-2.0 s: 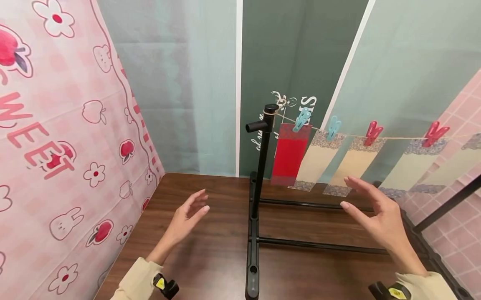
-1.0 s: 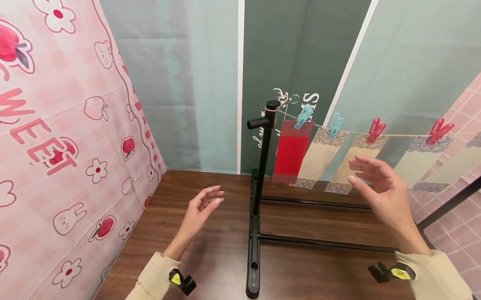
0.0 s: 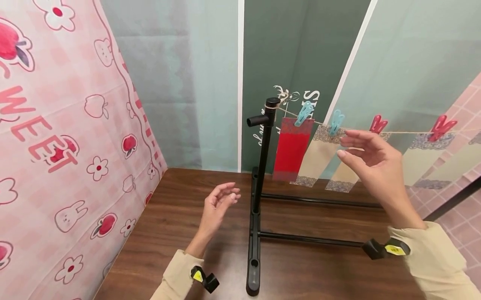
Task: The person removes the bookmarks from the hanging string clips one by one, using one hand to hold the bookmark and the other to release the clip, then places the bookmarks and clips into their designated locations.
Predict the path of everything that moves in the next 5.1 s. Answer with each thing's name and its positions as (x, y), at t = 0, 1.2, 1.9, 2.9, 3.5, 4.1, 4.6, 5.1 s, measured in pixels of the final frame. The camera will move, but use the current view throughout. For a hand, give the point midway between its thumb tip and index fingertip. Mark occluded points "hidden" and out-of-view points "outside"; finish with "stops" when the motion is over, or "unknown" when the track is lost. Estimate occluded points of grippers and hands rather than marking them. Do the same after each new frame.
left hand: (239, 191) (262, 195) (270, 195) (279, 193) (280, 191) (282, 188) stops
right hand: (352, 145) (338, 122) (334, 114) (331, 105) (329, 103) (328, 104) (323, 103) (318, 105)

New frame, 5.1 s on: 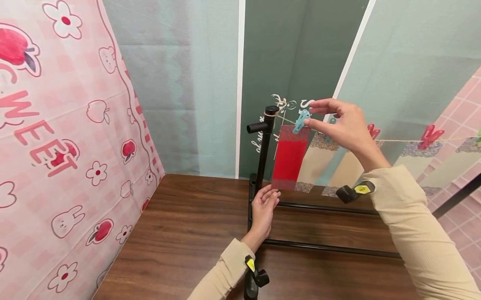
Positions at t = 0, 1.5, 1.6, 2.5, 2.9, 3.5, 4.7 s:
red bookmark: (289, 157) (289, 162) (289, 162) (287, 161) (287, 159) (285, 162) (280, 166)
light blue clothespin: (301, 121) (302, 122) (302, 122) (303, 117) (306, 115) (311, 114) (321, 124)
left hand: (280, 191) (281, 194) (281, 193) (276, 192) (275, 190) (273, 192) (267, 196)
right hand: (314, 113) (314, 116) (314, 115) (318, 110) (322, 107) (328, 108) (334, 115)

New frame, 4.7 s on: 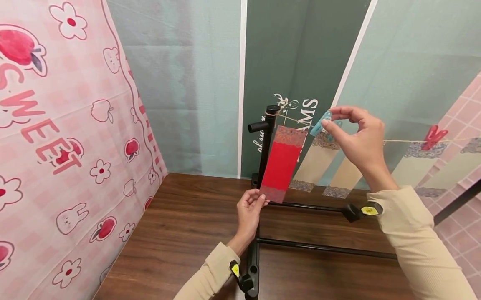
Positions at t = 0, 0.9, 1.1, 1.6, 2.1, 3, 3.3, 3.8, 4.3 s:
red bookmark: (281, 166) (277, 169) (277, 169) (275, 170) (268, 172) (252, 177) (243, 178) (234, 181) (224, 183)
light blue clothespin: (322, 123) (329, 136) (329, 139) (328, 151) (328, 159) (325, 172) (320, 180) (316, 188) (309, 193)
left hand: (268, 196) (263, 197) (263, 198) (261, 199) (254, 201) (239, 206) (233, 207) (224, 212) (216, 214)
right hand: (335, 115) (340, 128) (340, 133) (340, 147) (340, 154) (335, 168) (330, 174) (325, 184) (318, 192)

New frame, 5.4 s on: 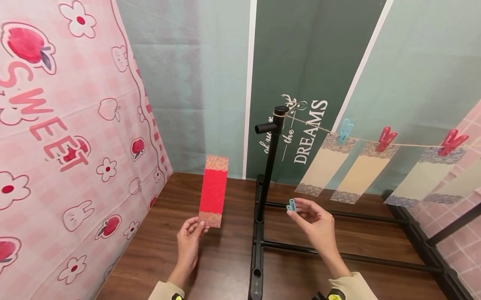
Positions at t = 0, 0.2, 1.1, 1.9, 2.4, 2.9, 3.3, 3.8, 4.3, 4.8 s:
red bookmark: (213, 192) (212, 192) (201, 200) (198, 208) (196, 210) (193, 212) stops
light blue clothespin: (292, 206) (287, 208) (267, 215) (251, 221) (247, 220) (245, 219) (242, 220) (236, 221) (229, 223) (225, 228)
left hand: (206, 223) (204, 224) (192, 229) (188, 235) (186, 236) stops
right hand: (298, 209) (293, 210) (272, 218) (255, 225) (252, 223) (250, 223) (248, 224) (242, 225) (235, 228) (230, 233)

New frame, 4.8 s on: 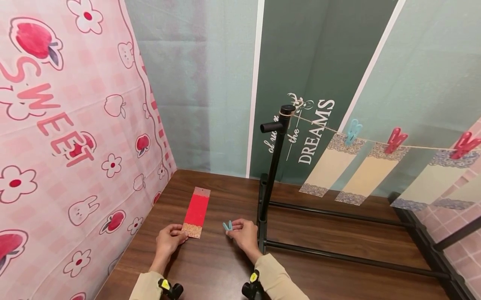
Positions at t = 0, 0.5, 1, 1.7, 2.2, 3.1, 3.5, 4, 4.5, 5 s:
left hand: (187, 234) (187, 234) (187, 235) (187, 236) (188, 232) (204, 221) (209, 219) (213, 217) (221, 215) (227, 216)
right hand: (233, 232) (234, 233) (235, 234) (236, 224) (236, 222) (238, 225) (245, 223) (254, 219) (262, 216) (270, 214)

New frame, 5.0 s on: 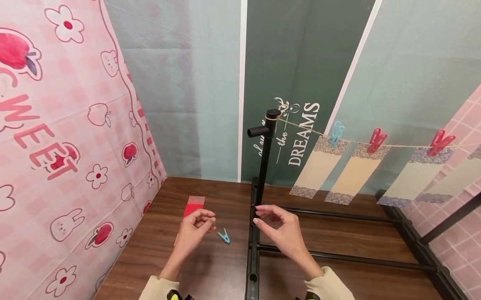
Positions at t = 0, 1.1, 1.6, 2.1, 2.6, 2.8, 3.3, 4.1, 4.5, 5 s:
left hand: (218, 221) (234, 221) (243, 219) (251, 218) (259, 215) (264, 215) (275, 211) (284, 201) (287, 198) (289, 193)
right hand: (261, 217) (283, 208) (291, 203) (302, 196) (309, 186) (313, 182) (325, 170) (346, 148) (351, 137) (352, 129)

